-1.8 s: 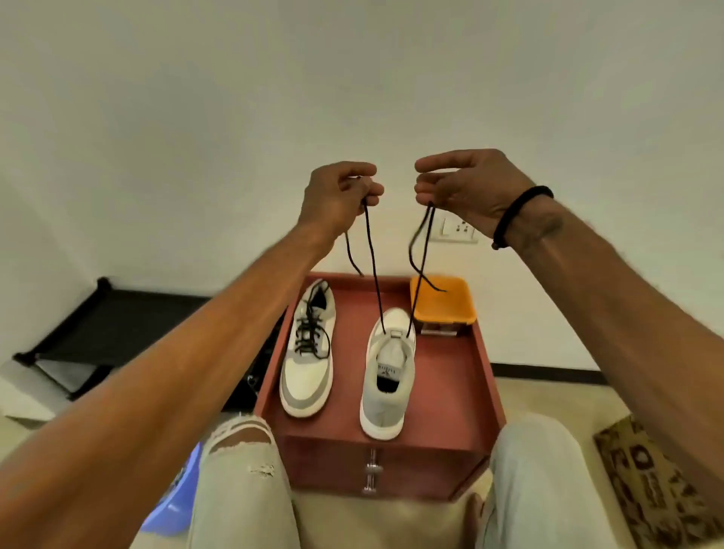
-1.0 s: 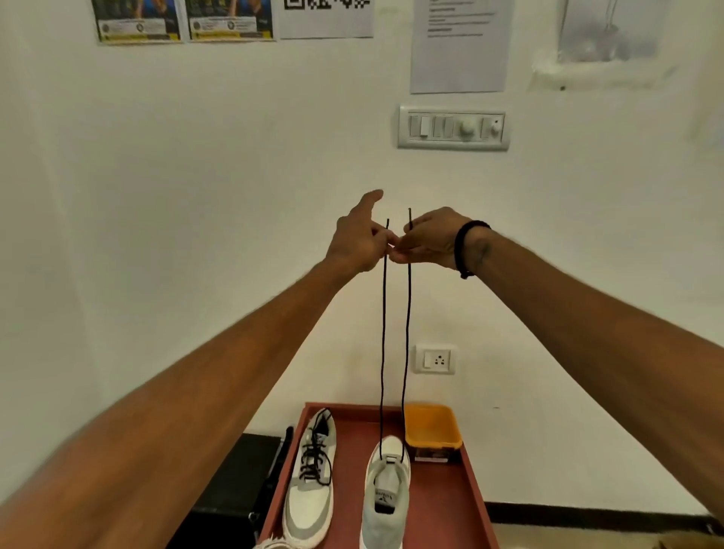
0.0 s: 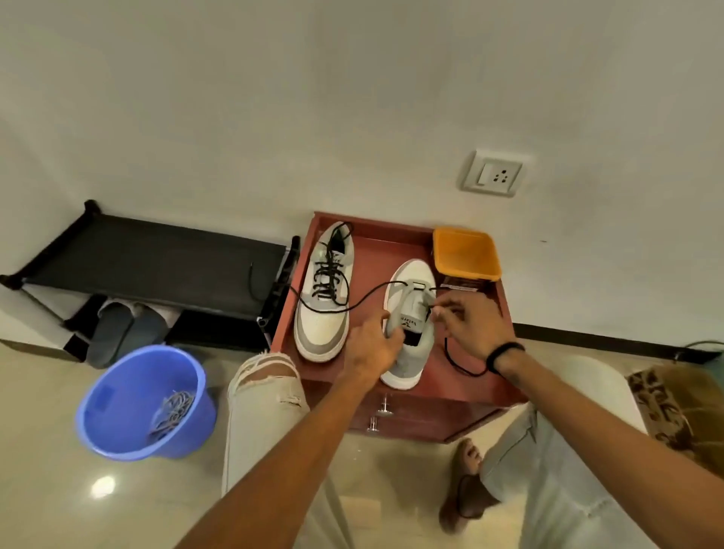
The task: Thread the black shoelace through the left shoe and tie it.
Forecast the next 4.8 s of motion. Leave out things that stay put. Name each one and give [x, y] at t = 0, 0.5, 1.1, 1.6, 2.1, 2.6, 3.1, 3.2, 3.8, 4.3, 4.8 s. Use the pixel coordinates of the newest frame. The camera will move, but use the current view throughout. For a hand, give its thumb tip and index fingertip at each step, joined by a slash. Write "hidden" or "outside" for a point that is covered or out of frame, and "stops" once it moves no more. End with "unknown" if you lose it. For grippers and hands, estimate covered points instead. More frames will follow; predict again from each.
white and grey sneaker: [409, 323] [412, 380] [409, 380] [403, 382] [405, 383] [406, 384] [411, 381] [414, 381] [422, 378] [428, 374] [423, 379]
black shoelace: [414, 286] [420, 341] [406, 339] [398, 339] [392, 336] [403, 341] [400, 340] [404, 339] [412, 339] stops
left hand: [406, 330]/[388, 318] [408, 389]/[384, 369] [397, 341]/[396, 340] [389, 351]/[391, 345] [391, 346]/[394, 340] [391, 345]/[391, 346] [337, 328]/[347, 326] [347, 327]/[355, 328] [403, 350]/[386, 368] [357, 375]/[347, 380] [395, 348]/[392, 348]
right hand: [437, 311]/[433, 312] [438, 365]/[436, 370] [417, 346]/[414, 344] [407, 343]/[406, 343] [411, 344]/[410, 348] [403, 348]/[403, 346] [425, 347]/[444, 335] [428, 344]/[449, 338] [435, 343]/[442, 348] [448, 338]/[455, 345] [435, 342]/[444, 347]

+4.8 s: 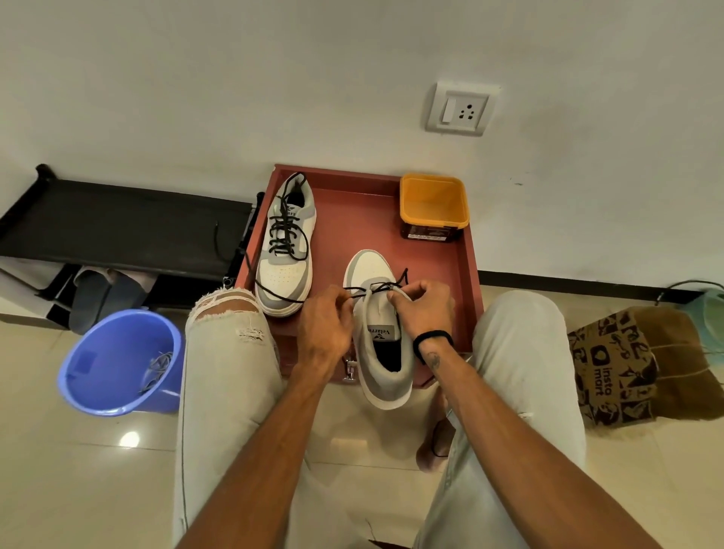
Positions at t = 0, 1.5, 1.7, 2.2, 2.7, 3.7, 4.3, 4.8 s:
black shoelace: [373, 289] [366, 288] [365, 289] [370, 282] [355, 271] [388, 297] [374, 301] [388, 281]
left hand: [350, 299]/[349, 299] [330, 311]/[327, 314] [325, 329]/[317, 335] [316, 271]/[331, 269] [387, 294]/[390, 303] [384, 314]/[368, 335] [370, 286]/[373, 281] [380, 281]/[378, 280]
right hand: [391, 292]/[399, 296] [395, 288]/[397, 289] [398, 287]/[400, 289] [397, 284]/[400, 285] [371, 267]/[369, 269] [388, 264]/[379, 271] [362, 299]/[367, 314] [395, 287]/[396, 285]

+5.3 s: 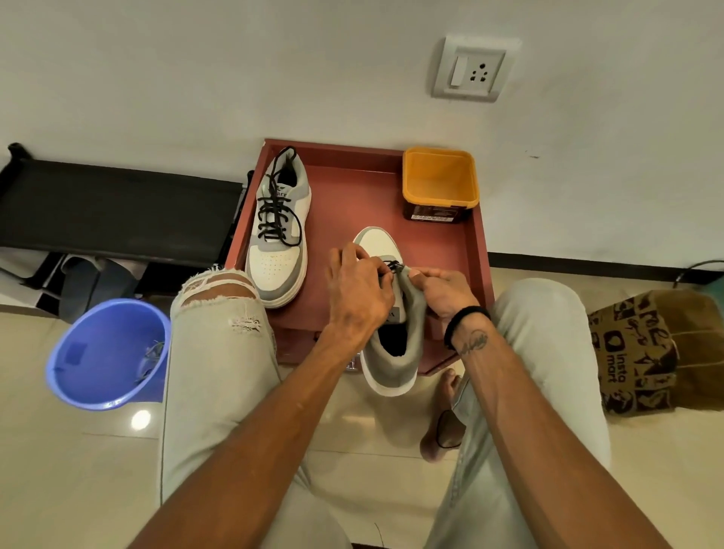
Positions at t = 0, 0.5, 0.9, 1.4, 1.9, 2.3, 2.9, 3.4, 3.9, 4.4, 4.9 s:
white and grey sneaker: [394, 314] [394, 313] [390, 312] [388, 312] [383, 315] [384, 317] [381, 322] [381, 326] [385, 329] [391, 350] [391, 350]
black shoelace: [393, 267] [394, 267] [391, 266] [393, 267] [387, 269] [386, 268] [397, 271] [383, 271] [401, 268] [398, 269] [437, 273]
left hand: [390, 272]/[383, 270] [392, 271]/[390, 267] [393, 275]/[394, 267] [378, 276]/[367, 255] [381, 289]/[355, 251] [380, 283]/[349, 254] [369, 280]/[345, 264] [368, 279]/[356, 286] [364, 273]/[361, 295] [345, 263]/[340, 280] [418, 267]/[403, 254]
right hand: [406, 274]/[401, 275] [411, 256]/[407, 286] [398, 270]/[400, 273] [441, 232]/[433, 233] [431, 246]/[420, 249] [410, 264]/[406, 279] [466, 207]/[462, 228] [413, 275]/[409, 287] [471, 255]/[467, 259] [475, 255]/[469, 254] [483, 223]/[452, 229]

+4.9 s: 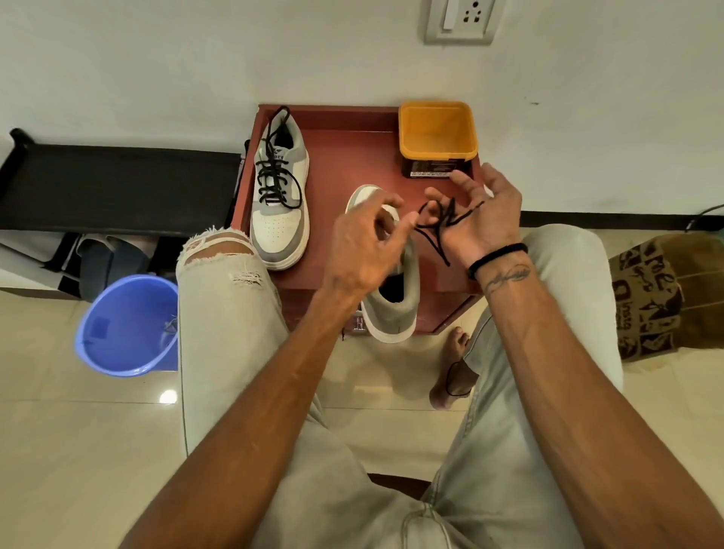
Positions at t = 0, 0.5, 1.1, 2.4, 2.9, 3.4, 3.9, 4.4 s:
white and grey sneaker: [389, 269] [389, 269] [389, 269] [376, 266] stops
black shoelace: [436, 223] [410, 220] [395, 221] [374, 225] [371, 226] [372, 227] [372, 227] [363, 231]
left hand: [415, 215]/[400, 204] [421, 219]/[405, 191] [339, 183]/[339, 187] [362, 243]/[362, 241] [365, 242]/[362, 238] [358, 232]/[362, 236] [345, 230]/[347, 229] [329, 234]/[337, 234]
right hand: [479, 168]/[449, 178] [422, 177]/[398, 178] [459, 154]/[469, 134] [383, 229]/[380, 229] [374, 230]/[374, 233] [371, 233]/[370, 233] [387, 238]/[375, 231] [400, 232]/[385, 227]

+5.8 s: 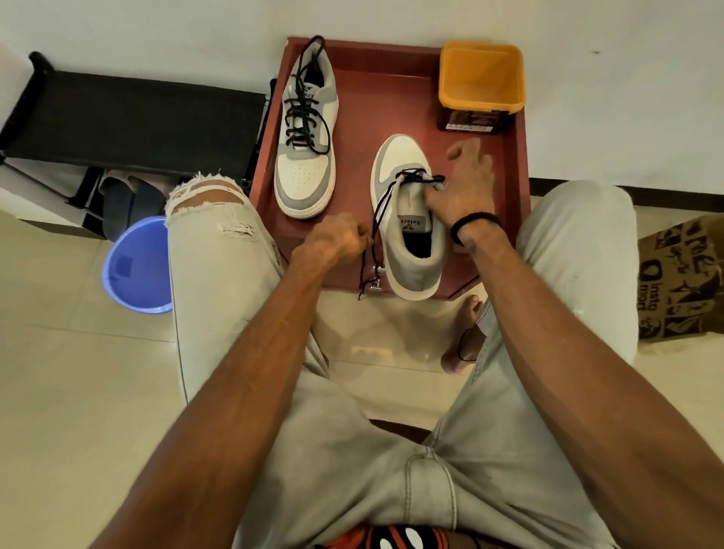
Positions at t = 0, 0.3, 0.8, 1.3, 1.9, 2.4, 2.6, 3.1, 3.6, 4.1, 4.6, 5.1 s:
black shoelace: [391, 187] [393, 187] [394, 185] [395, 181] [397, 170] [415, 154] [423, 154] [417, 147] [408, 162] [412, 163] [413, 167] [422, 172]
left hand: [368, 236]/[360, 241] [353, 261]/[352, 262] [372, 203]/[368, 203] [360, 185]/[359, 187] [396, 153]/[398, 129] [359, 175]/[358, 172] [347, 170]/[352, 148] [373, 144]/[373, 143] [417, 168]/[406, 130] [414, 166]/[407, 143] [423, 166]/[420, 156] [420, 183]/[407, 181]
right hand: [435, 190]/[448, 162] [427, 178]/[441, 186] [425, 177]/[438, 186] [428, 176]/[441, 180] [400, 150]/[416, 148] [511, 107]/[515, 108] [498, 113]/[483, 129] [463, 130]/[463, 134] [428, 163]/[442, 157] [435, 163]/[431, 157] [435, 170]/[431, 152] [435, 174]/[434, 177]

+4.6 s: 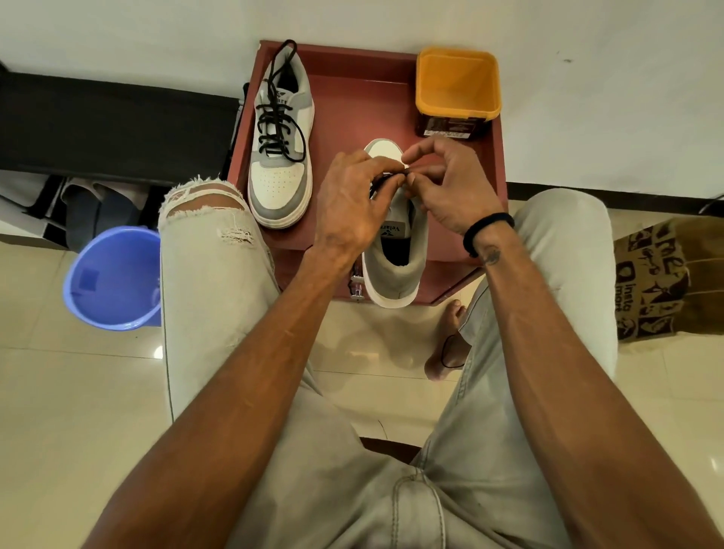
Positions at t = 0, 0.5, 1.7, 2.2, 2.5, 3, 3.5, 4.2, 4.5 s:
black shoelace: [390, 175] [400, 180] [406, 181] [413, 185] [392, 181] [396, 181] [396, 183] [417, 178] [422, 177]
left hand: [399, 175]/[397, 165] [398, 191]/[385, 189] [407, 191]/[404, 184] [391, 196]/[382, 178] [387, 196]/[359, 177] [385, 207]/[362, 218] [384, 204]/[362, 201] [378, 202]/[363, 197] [366, 177]/[364, 217]
right hand: [413, 178]/[408, 161] [412, 183]/[412, 185] [422, 189]/[413, 203] [527, 115]/[517, 116] [428, 189]/[418, 192] [480, 119]/[477, 122] [438, 187]/[438, 195] [494, 135]/[493, 128] [418, 175]/[427, 184]

